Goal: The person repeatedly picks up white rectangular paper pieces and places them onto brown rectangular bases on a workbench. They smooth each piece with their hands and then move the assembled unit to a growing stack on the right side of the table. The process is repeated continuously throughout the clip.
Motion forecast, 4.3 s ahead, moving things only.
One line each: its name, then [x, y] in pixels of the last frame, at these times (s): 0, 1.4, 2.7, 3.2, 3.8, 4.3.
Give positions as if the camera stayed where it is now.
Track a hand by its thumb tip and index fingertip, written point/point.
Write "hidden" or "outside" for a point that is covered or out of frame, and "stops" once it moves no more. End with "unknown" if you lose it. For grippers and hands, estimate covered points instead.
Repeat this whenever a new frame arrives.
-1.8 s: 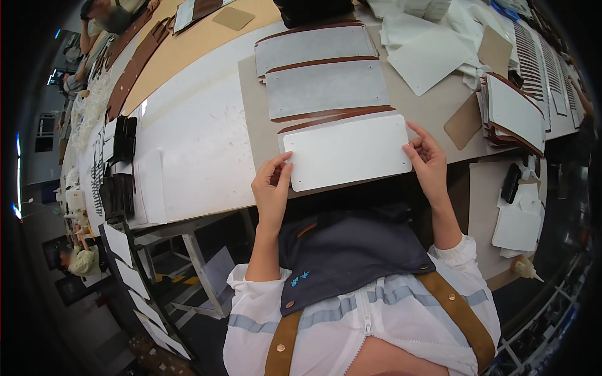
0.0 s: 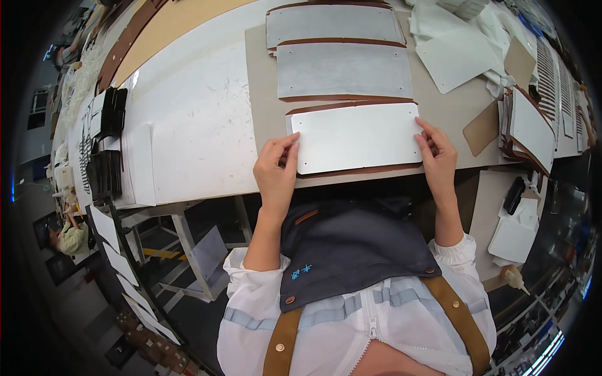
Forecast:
left hand: [296, 145]/[298, 135] [291, 145]/[294, 136] [293, 144]/[294, 136] [296, 150]/[295, 135] [325, 142]/[329, 114] [346, 148]/[335, 109]
right hand: [417, 137]/[416, 119] [413, 138]/[412, 122] [414, 139]/[412, 123] [415, 138]/[412, 122] [387, 136]/[385, 109] [361, 149]/[370, 105]

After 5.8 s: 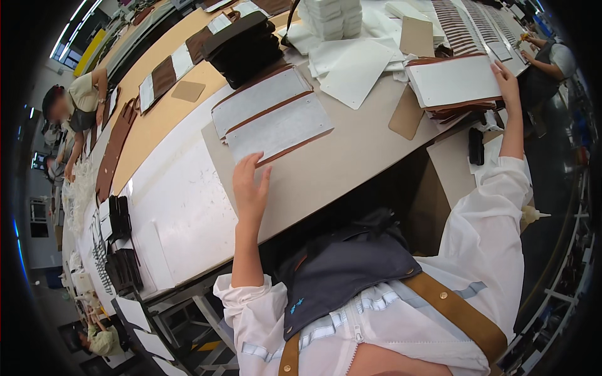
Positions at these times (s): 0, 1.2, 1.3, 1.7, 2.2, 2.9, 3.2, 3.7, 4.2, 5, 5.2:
white rectangular paper piece: [357, 73] [357, 73] [357, 66] [356, 60] [289, 133] [294, 171] stops
brown base with gray lining: [279, 130] [294, 165] [294, 166] [292, 173] stops
left hand: [269, 169]/[258, 155] [291, 191]/[280, 171] [284, 196]/[276, 176] [268, 196]/[262, 179] [242, 179]/[245, 176] [259, 203]/[253, 192] stops
right hand: [489, 63]/[493, 61] [332, 99]/[333, 67] [336, 97]/[334, 66] [359, 70]/[362, 62] [344, 109]/[340, 101] [339, 144]/[335, 129] [341, 148]/[334, 133] [341, 148]/[333, 134] stops

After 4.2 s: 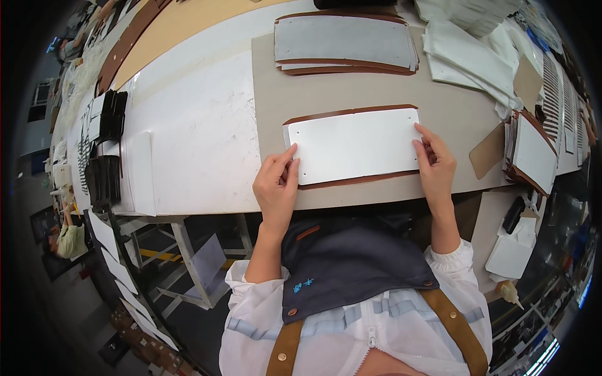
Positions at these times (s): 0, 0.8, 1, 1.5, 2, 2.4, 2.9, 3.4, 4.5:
white rectangular paper piece: [357, 147] [352, 146] [352, 145] [352, 143] [351, 139] [352, 137] [349, 137] [343, 133] [359, 131]
brown base with gray lining: [355, 147] [355, 147] [355, 147] [355, 147] [355, 147] [355, 147] [355, 147] [355, 147] [368, 141]
left hand: [295, 161]/[295, 146] [293, 161]/[293, 146] [293, 161]/[293, 146] [295, 160]/[295, 145] [295, 164]/[293, 145] [296, 162]/[294, 144] [290, 154]/[294, 128] [337, 162]/[319, 119] [341, 115]/[333, 101]
right hand: [416, 143]/[417, 126] [414, 143]/[414, 129] [414, 143]/[413, 129] [413, 143]/[412, 129] [413, 141]/[411, 126] [414, 137]/[410, 123] [373, 140]/[370, 114] [357, 149]/[368, 106] [432, 135]/[433, 116]

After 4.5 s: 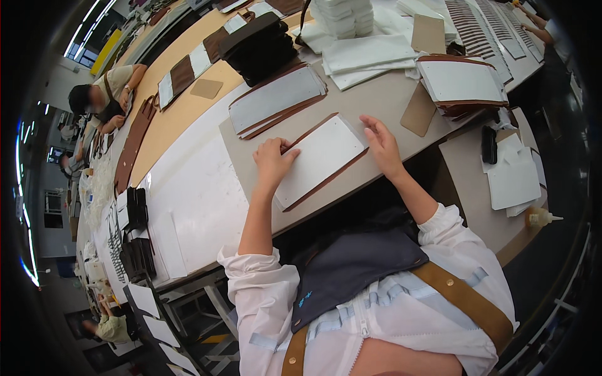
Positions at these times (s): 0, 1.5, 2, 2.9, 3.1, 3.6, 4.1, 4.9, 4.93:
white rectangular paper piece: [321, 160] [461, 77] stops
brown base with gray lining: [321, 161] [461, 77] stops
white rectangular paper piece: [169, 245] [169, 245] [169, 245] [169, 245] [169, 245] [169, 249] [169, 193] [294, 140] [295, 143]
brown base with gray lining: [276, 99] [277, 97] [286, 106] [319, 159] [319, 159] [314, 161] stops
left hand: [298, 153]/[288, 146] [279, 115]/[274, 107] [288, 119]/[285, 120] [189, 285]/[172, 268] [191, 280]/[177, 265] [171, 271]/[166, 273] [156, 233]/[146, 233] [231, 169]/[219, 155] [235, 171]/[222, 157]
right hand: [365, 130]/[361, 117] [357, 142]/[356, 131] [366, 134]/[364, 123] [375, 127]/[369, 114] [363, 138]/[355, 123] [350, 153]/[342, 131] [328, 154]/[317, 131] [357, 107]/[353, 91] [357, 110]/[352, 95]

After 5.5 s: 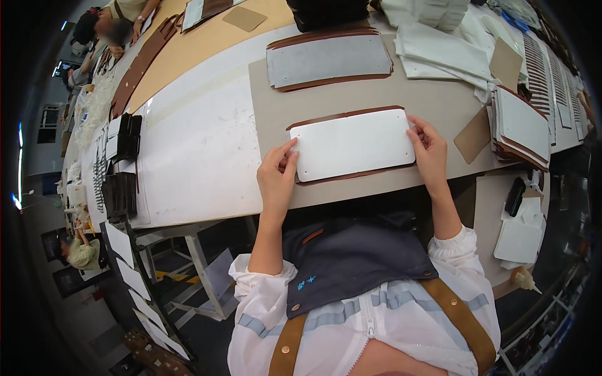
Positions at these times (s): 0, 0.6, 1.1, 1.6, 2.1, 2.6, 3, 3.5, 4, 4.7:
white rectangular paper piece: [352, 145] [352, 146] [353, 146] [351, 147] [350, 146] [351, 146] [349, 145] [350, 140] [348, 140] [370, 136]
brown base with gray lining: [351, 145] [351, 145] [351, 145] [351, 145] [351, 145] [351, 145] [351, 145] [351, 145] [351, 145] [373, 138]
left hand: [295, 155]/[295, 141] [296, 156]/[295, 142] [297, 155]/[297, 142] [296, 156]/[296, 144] [294, 155]/[295, 143] [295, 155]/[295, 144] [295, 155]/[295, 143] [334, 147]/[330, 120] [343, 164]/[322, 123] [325, 113]/[318, 111]
right hand: [408, 132]/[407, 118] [409, 133]/[406, 120] [409, 133]/[406, 120] [408, 134]/[404, 123] [406, 135]/[402, 127] [407, 135]/[402, 127] [406, 136]/[400, 125] [353, 143]/[350, 118] [361, 143]/[379, 106] [418, 127]/[416, 121]

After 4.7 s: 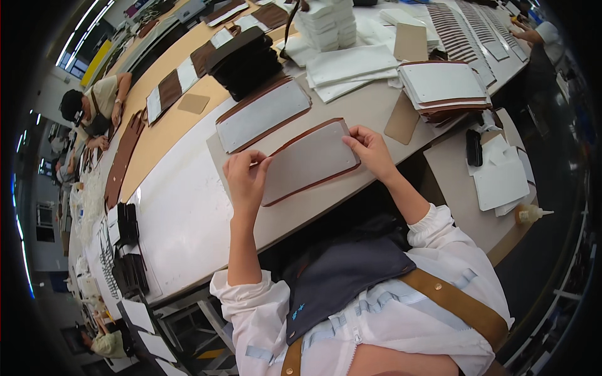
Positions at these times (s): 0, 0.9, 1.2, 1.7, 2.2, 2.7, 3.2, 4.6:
white rectangular paper piece: [309, 163] [443, 86] stops
brown base with gray lining: [309, 163] [443, 86] stops
white rectangular paper piece: [137, 316] [137, 316] [137, 316] [137, 316] [137, 316] [137, 316] [137, 316] [227, 188]
brown base with gray lining: [263, 116] [263, 116] [263, 115] [262, 115] [262, 115] [294, 168] [296, 174] [295, 179]
left hand: [267, 159]/[261, 159] [270, 133]/[265, 123] [264, 132]/[264, 131] [263, 137]/[260, 132] [264, 132]/[264, 129] [295, 192]/[293, 186] [333, 212]/[312, 182] [208, 214]/[205, 204]
right hand: [345, 138]/[343, 134] [354, 139]/[352, 124] [336, 161]/[334, 151] [338, 160]/[336, 151] [339, 158]/[337, 151] [343, 158]/[339, 146] [325, 205]/[311, 171] [303, 160]/[297, 141]

